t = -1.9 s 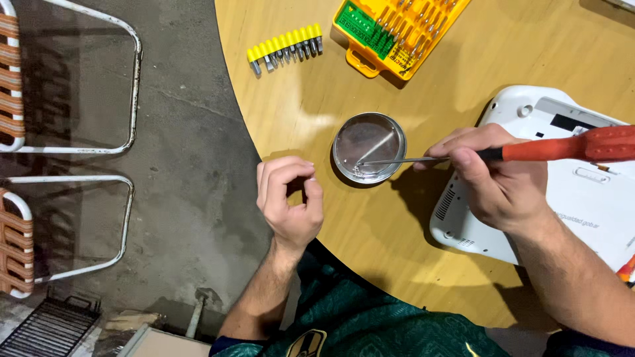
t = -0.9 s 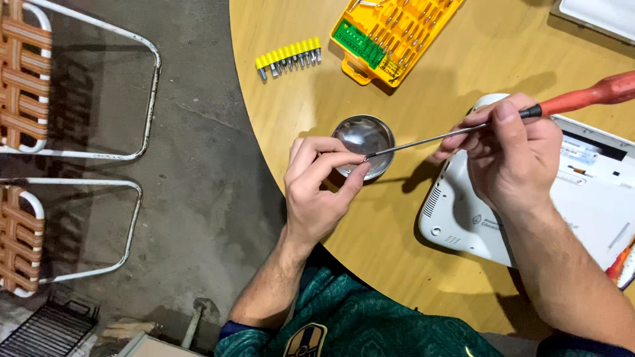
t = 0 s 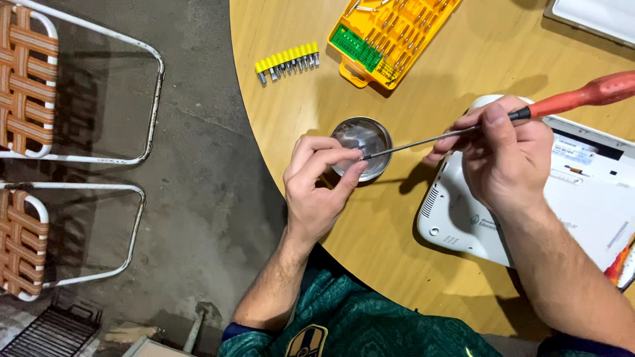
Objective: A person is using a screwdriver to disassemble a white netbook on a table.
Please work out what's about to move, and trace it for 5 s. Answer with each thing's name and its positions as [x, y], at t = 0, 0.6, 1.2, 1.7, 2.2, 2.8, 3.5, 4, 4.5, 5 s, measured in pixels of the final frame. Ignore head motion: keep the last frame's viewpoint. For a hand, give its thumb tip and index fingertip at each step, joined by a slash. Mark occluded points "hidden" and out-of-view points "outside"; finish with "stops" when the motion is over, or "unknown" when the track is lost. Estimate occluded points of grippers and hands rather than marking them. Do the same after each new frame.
long red-handled screwdriver: [518, 114] [517, 117] [518, 117] [519, 117] [505, 129] [478, 146] [481, 148] [501, 141] [491, 147] [481, 157]
left hand: [363, 162]/[357, 152] [361, 160]/[359, 157] [368, 164]/[362, 149] [349, 151]/[353, 132] [345, 171]/[337, 146] [359, 175]/[335, 143] [361, 176]/[327, 139] stops
right hand: [492, 109]/[469, 126] [490, 112]/[467, 128] [490, 112]/[466, 127] [495, 111]/[471, 127] [472, 126]/[456, 134] [445, 144]/[430, 148] [447, 141]/[435, 146] [471, 134]/[459, 141] [461, 140]/[450, 144] [450, 148]/[438, 150]

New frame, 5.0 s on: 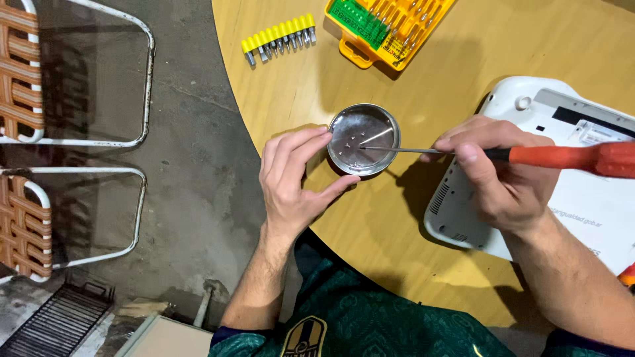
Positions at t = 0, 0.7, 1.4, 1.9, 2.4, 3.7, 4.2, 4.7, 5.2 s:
long red-handled screwdriver: [501, 155] [630, 288] outside [492, 161] [501, 155] outside outside outside outside
tiny silver screw: hidden hidden hidden hidden hidden [438, 224] [478, 251] [505, 273] [507, 310]
left hand: [362, 173]/[327, 135] [369, 176]/[337, 139] [378, 178]/[340, 135] [361, 172]/[328, 140] [360, 169]/[329, 142] [438, 228]/[434, 215] [474, 252]/[469, 247] [502, 273]/[499, 267] [507, 312]/[501, 305]
right hand: [465, 144]/[450, 144] [581, 261]/[541, 253] outside [464, 156]/[440, 151] [474, 147]/[453, 145] outside/[587, 237] outside/[625, 268] outside [619, 354]/[599, 332]

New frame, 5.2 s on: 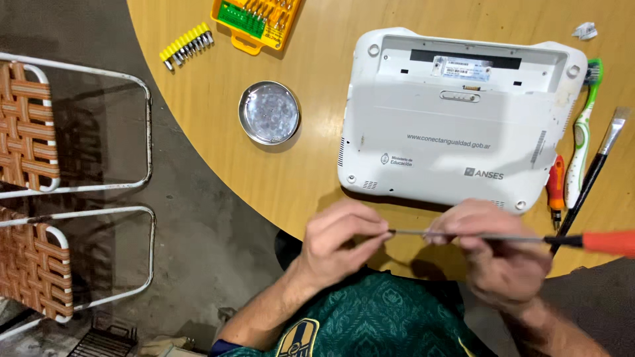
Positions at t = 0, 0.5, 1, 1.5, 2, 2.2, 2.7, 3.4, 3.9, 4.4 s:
long red-handled screwdriver: [556, 240] [568, 260] [634, 245] outside outside outside outside outside outside outside
tiny silver screw: [389, 231] [403, 245] [473, 169] [559, 75] [567, 58] [566, 58] [564, 58] [563, 59] [561, 63] hidden
left hand: [389, 233]/[382, 228] [408, 253]/[399, 245] [456, 235]/[446, 211] [448, 175]/[439, 160] [432, 169]/[436, 162] [432, 169]/[436, 164] [430, 168]/[436, 163] [432, 169]/[436, 163] [468, 145]/[470, 128] outside
right hand: [462, 240]/[453, 227] [467, 253]/[463, 243] [530, 233]/[516, 229] outside/[634, 79] outside/[632, 59] [631, 60]/[620, 65] [631, 59]/[616, 65] [631, 55]/[608, 64] [598, 58]/[598, 66] [598, 69]/[622, 87]

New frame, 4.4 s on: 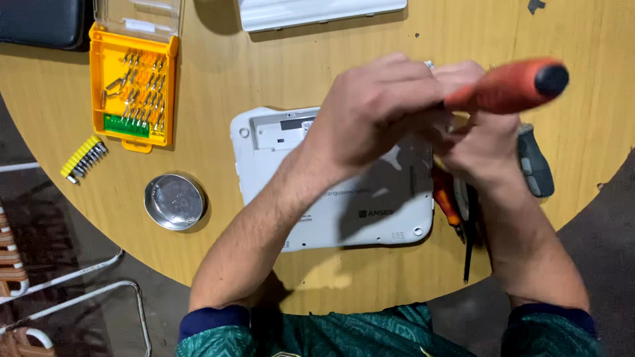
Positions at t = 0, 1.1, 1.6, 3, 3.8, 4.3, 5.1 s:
long red-handled screwdriver: [466, 97] [478, 69] [489, 106] [470, 135] [487, 119] [495, 116] [486, 244]
left hand: [454, 113]/[449, 106] [453, 106]/[455, 91] [442, 116]/[452, 115] [438, 129]/[472, 123] [480, 105]/[449, 135] [482, 87]/[466, 127] [323, 254]/[319, 237]
right hand: [415, 117]/[444, 124] [412, 96]/[425, 101] [516, 143]/[587, 67] [471, 151]/[494, 130] [512, 129]/[522, 97] [495, 130]/[562, 126] [558, 253]/[566, 226]

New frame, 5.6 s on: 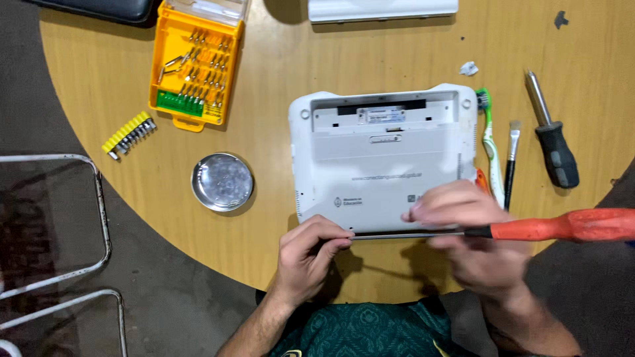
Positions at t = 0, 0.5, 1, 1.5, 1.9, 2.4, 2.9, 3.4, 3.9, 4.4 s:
long red-handled screwdriver: [491, 231] [356, 205] [267, 176] [264, 180] [260, 178] [266, 172] [259, 185] [264, 185] [370, 191] [504, 216]
tiny silver screw: hidden hidden hidden hidden hidden hidden hidden [181, 186] [262, 236] [356, 241]
left hand: [348, 237]/[349, 235] [253, 237]/[251, 228] [226, 244]/[226, 242] [225, 241]/[226, 241] [227, 240]/[229, 240] [229, 240]/[230, 238] [232, 239]/[231, 238] [231, 238]/[232, 239] [252, 237]/[247, 217] [351, 247]/[351, 239]
right hand: [443, 235]/[439, 210] [269, 216]/[261, 218] [212, 182]/[209, 182] [213, 188]/[214, 186] [209, 193]/[212, 193] [215, 176]/[214, 175] [205, 189]/[202, 185] [209, 191]/[203, 185] [309, 217]/[300, 213] [422, 230]/[405, 225]

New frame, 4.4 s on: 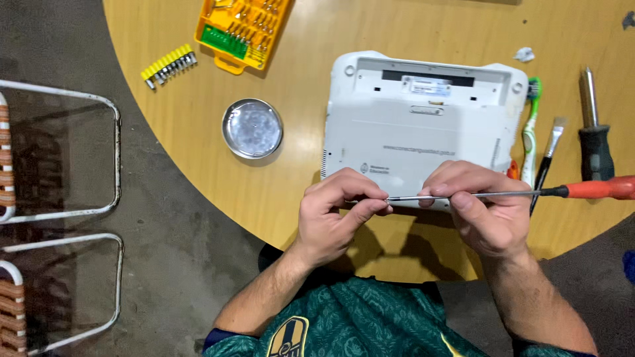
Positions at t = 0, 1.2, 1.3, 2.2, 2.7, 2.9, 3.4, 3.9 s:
long red-handled screwdriver: [548, 191] [596, 178] [596, 126] [524, 68] [527, 69] [566, 64] [589, 69] [589, 63]
tiny silver screw: [387, 198] hidden hidden [403, 77] [404, 76] [410, 79] [419, 84] [419, 85]
left hand: [382, 203]/[382, 196] [391, 190]/[384, 157] [387, 181]/[376, 140] [375, 161]/[377, 154] [384, 145]/[386, 135] [406, 101]/[402, 83] [413, 85]/[419, 83] [412, 90]/[419, 78]
right hand: [456, 198]/[438, 193] [469, 160]/[455, 163] [474, 118]/[462, 125] [436, 65]/[435, 74] [435, 65]/[432, 75] [457, 64]/[448, 76] [474, 67]/[460, 79] [472, 65]/[460, 77]

